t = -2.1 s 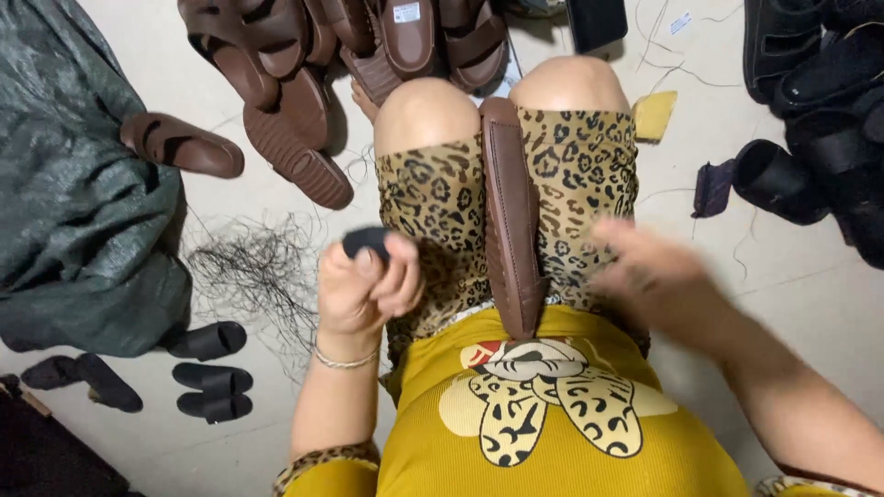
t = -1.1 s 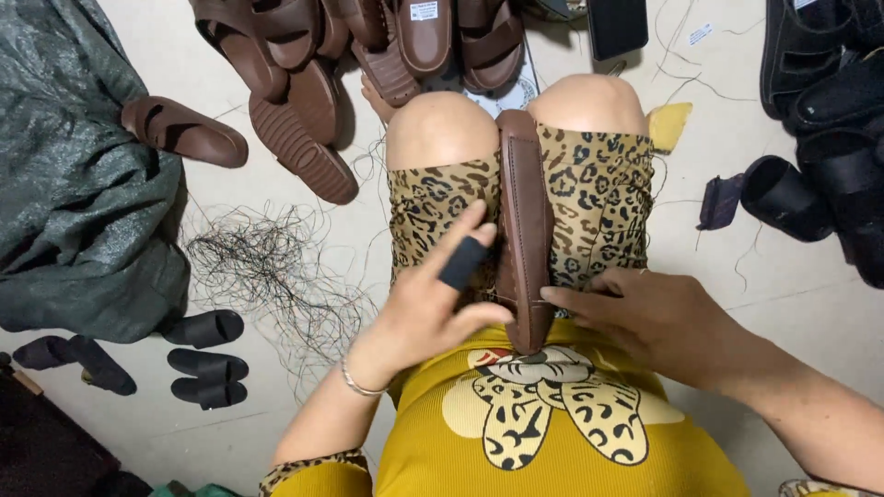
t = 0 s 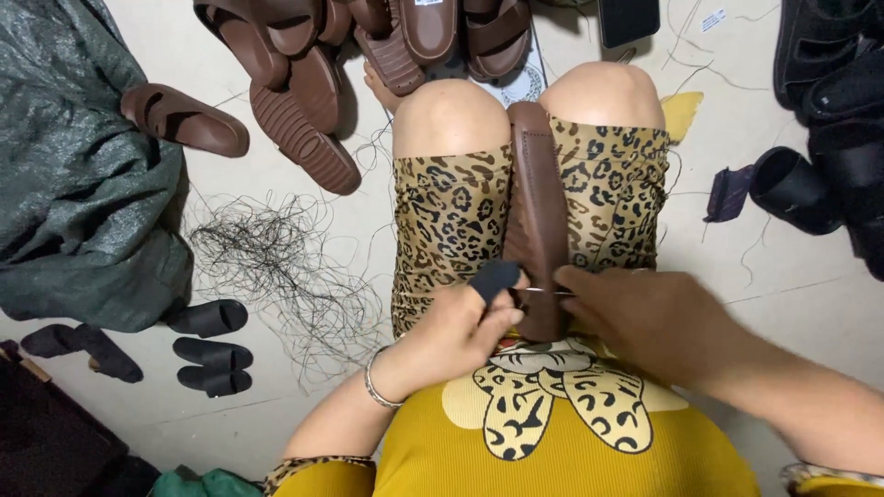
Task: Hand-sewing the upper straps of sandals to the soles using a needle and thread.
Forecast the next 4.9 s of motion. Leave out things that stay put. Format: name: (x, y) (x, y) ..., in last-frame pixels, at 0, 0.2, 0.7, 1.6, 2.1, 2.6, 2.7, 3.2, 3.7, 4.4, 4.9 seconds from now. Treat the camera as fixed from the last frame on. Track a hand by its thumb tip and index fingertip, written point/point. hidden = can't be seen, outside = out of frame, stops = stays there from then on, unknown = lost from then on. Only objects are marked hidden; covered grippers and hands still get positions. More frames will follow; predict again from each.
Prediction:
metal sewing awl: (552, 291) (658, 292) (641, 313) hidden hidden hidden (591, 284) (588, 274) (550, 283) (707, 342) hidden
thin dark sewing thread: (524, 290) hidden hidden hidden hidden hidden hidden hidden hidden hidden (580, 283)
left hand: (506, 303)/(515, 293) (462, 283)/(457, 249) (440, 276)/(411, 226) (443, 355)/(447, 368) (295, 72)/(335, 63) (366, 198)/(363, 172) (513, 298)/(485, 210) (541, 311)/(515, 215) (483, 306)/(494, 296) (431, 256)/(415, 219) (486, 296)/(490, 267)
right hand: (575, 315)/(562, 283) (675, 308)/(638, 263) (609, 347)/(595, 307) (796, 178)/(835, 149) (626, 317)/(599, 342) (645, 288)/(594, 249) (611, 310)/(556, 280) (606, 321)/(556, 278) (556, 292)/(549, 257) (682, 372)/(667, 382) (647, 295)/(612, 289)

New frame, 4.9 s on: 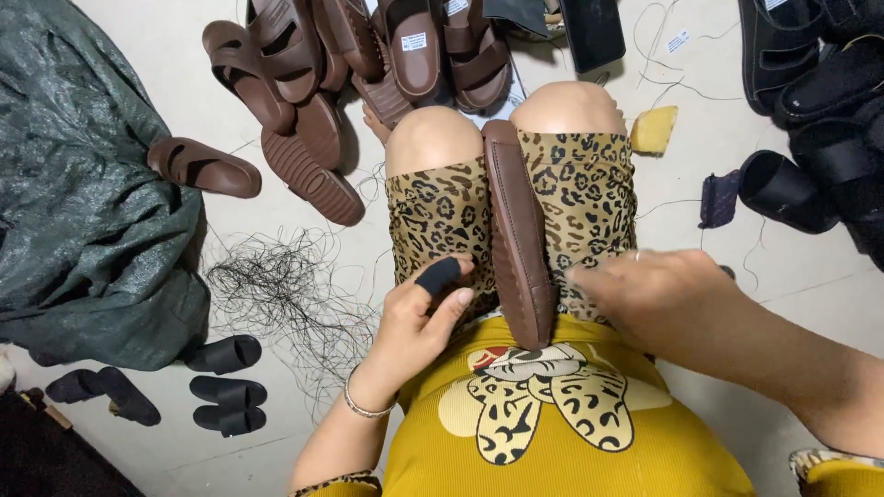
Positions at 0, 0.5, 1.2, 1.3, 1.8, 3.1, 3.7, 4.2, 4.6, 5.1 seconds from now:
brown sandal: (519, 232) (519, 232) (519, 232) (519, 232) (519, 227) (523, 226) (502, 228) (521, 259) stops
metal sewing awl: hidden hidden (710, 176) (721, 174) (575, 263) (608, 261) (677, 279) (599, 305) (573, 298) (562, 305)
thin dark sewing thread: (555, 276) (552, 275) (537, 273) (535, 273) (526, 272) (547, 261) (519, 284) hidden hidden hidden
left hand: (468, 293)/(472, 268) (429, 311)/(454, 332) (285, 143)/(302, 175) (261, 175)/(242, 197) (519, 304)/(492, 209) (540, 313)/(496, 225) (510, 335)/(474, 244) (543, 371)/(509, 279) (550, 366)/(509, 281) (510, 341)/(496, 276)
right hand: (622, 285)/(587, 282) (831, 128)/(825, 100) (661, 172)/(657, 186) (700, 174)/(697, 127) (593, 281)/(535, 264) (579, 281)/(609, 311) (634, 293)/(616, 255) (568, 312)/(563, 293) (574, 303)/(557, 276) (556, 305)/(547, 303)

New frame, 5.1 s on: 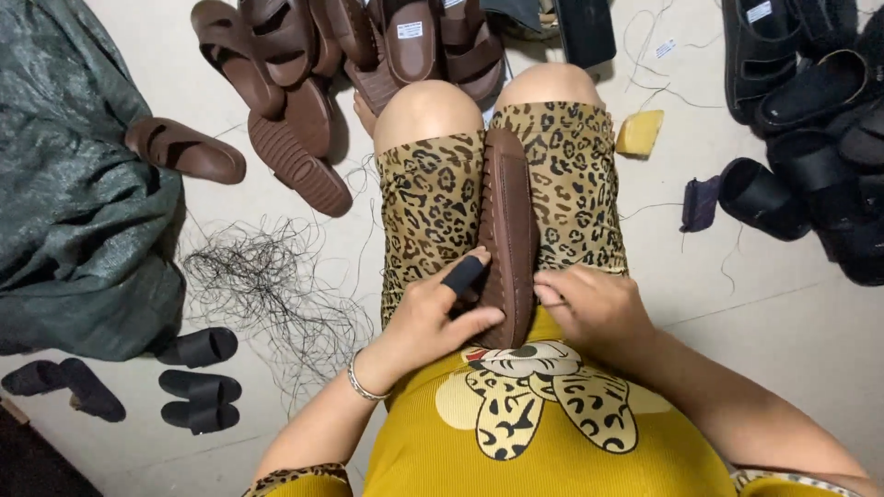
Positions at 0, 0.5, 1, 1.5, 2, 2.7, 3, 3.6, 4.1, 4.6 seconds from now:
metal sewing awl: (550, 286) (552, 280) (555, 274) (558, 268) (561, 273) (541, 275) (608, 262) (589, 319) (872, 144) (566, 273)
thin dark sewing thread: hidden hidden hidden (513, 267) (509, 268) (505, 268) (511, 273) (527, 286) (523, 277) hidden
left hand: (498, 318)/(486, 254) (444, 238)/(478, 230) (304, 105)/(326, 113) (482, 278)/(476, 212) (510, 304)/(483, 204) (505, 299)/(506, 270) (457, 251)/(439, 201) (451, 263)/(448, 235) (457, 317)/(404, 329) (353, 80)/(378, 53)
right hand: (544, 285)/(536, 283) (629, 242)/(617, 216) (563, 208)/(581, 264) (577, 296)/(531, 268) (590, 315)/(533, 270) (546, 276)/(538, 261) (579, 266)/(555, 251) (553, 340)/(551, 347) (845, 119)/(839, 125) (564, 298)/(544, 305)

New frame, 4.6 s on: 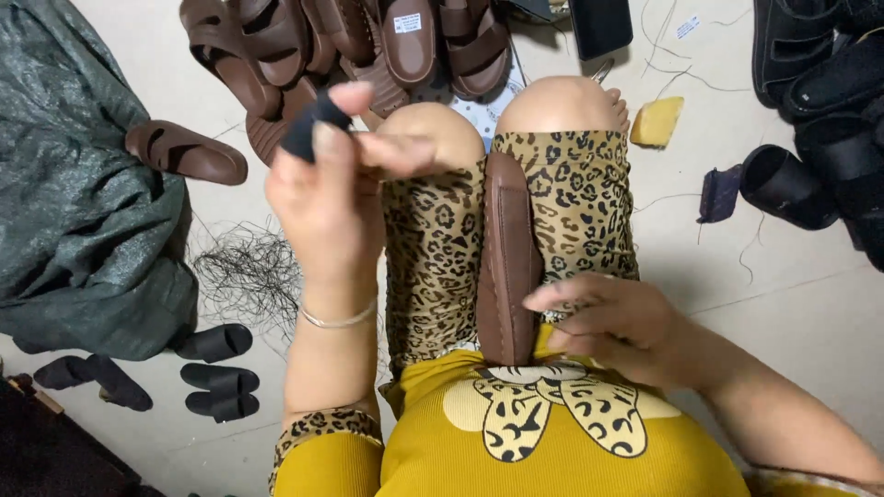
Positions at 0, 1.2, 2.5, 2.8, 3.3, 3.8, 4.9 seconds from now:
metal sewing awl: (573, 312) (574, 282) (629, 310) (598, 301) hidden hidden (571, 273)
left hand: (334, 129)/(363, 90) (508, 327)/(487, 225) (456, 280)/(439, 245) (481, 298)/(474, 270) (489, 302)/(485, 286) (322, 255)/(347, 263) (484, 320)/(469, 227)
right hand: (571, 342)/(550, 344) (583, 308)/(536, 292) (582, 329)/(568, 337) (553, 309)/(548, 312) (565, 318)/(559, 318) unknown

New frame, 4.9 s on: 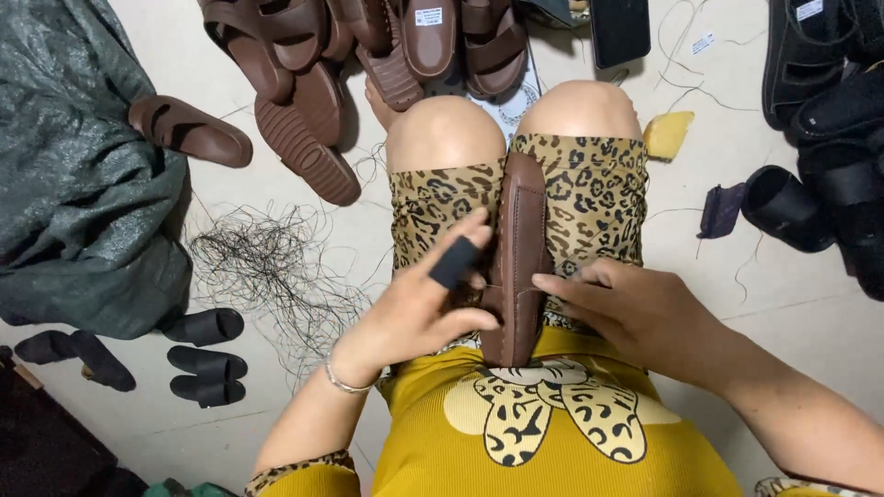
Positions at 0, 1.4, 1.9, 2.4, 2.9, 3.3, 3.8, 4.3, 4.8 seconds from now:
metal sewing awl: (577, 282) (659, 288) (629, 297) (598, 306) (567, 316) (709, 214) (579, 272) (532, 270) (552, 277)
thin dark sewing thread: (525, 291) (547, 278) (543, 280) (538, 282) (529, 274) (528, 282) (524, 278) (510, 276) (495, 274)
left hand: (493, 322)/(485, 229) (465, 270)/(461, 236) (475, 294)/(480, 265) (340, 235)/(338, 252) (281, 159)/(327, 184) (279, 187)/(274, 180) (517, 315)/(505, 214) (521, 305)/(502, 213) (490, 285)/(500, 274)
right hand: (579, 311)/(537, 280) (655, 309)/(625, 279) (589, 279)/(620, 290) (846, 182)/(880, 160) (599, 297)/(571, 321) (683, 218)/(694, 166) (588, 297)/(540, 270) (548, 287)/(538, 263) (544, 286)/(542, 239)

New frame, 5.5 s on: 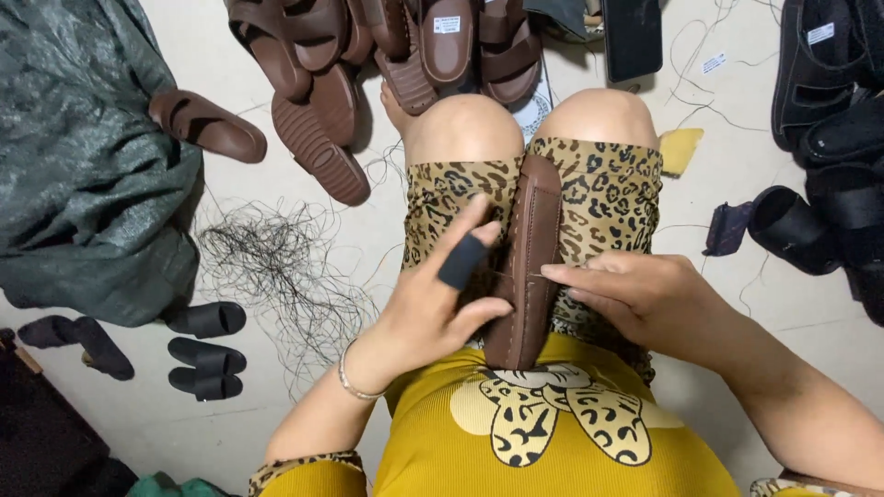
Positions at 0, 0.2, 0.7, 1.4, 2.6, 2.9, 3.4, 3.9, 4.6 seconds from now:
metal sewing awl: (566, 280) (575, 275) (559, 272) (702, 250) (559, 266) (567, 281) (620, 328) (617, 336) outside
thin dark sewing thread: (519, 276) (513, 275) (497, 273) hidden (488, 267) (505, 274) (537, 288) (544, 287) (547, 269)
left hand: (511, 308)/(494, 224) (525, 321)/(507, 220) (500, 294)/(486, 259) (434, 241)/(433, 206) (469, 279)/(475, 272) (510, 297)/(513, 279) (396, 238)/(386, 209) (504, 284)/(508, 261) (333, 221)/(330, 203)
right hand: (584, 293)/(550, 272) (594, 299)/(553, 272) (547, 283)/(543, 251) (706, 270)/(681, 229) (545, 281)/(547, 247) (595, 285)/(582, 253) (583, 340)/(583, 346) (576, 353)/(577, 345) outside

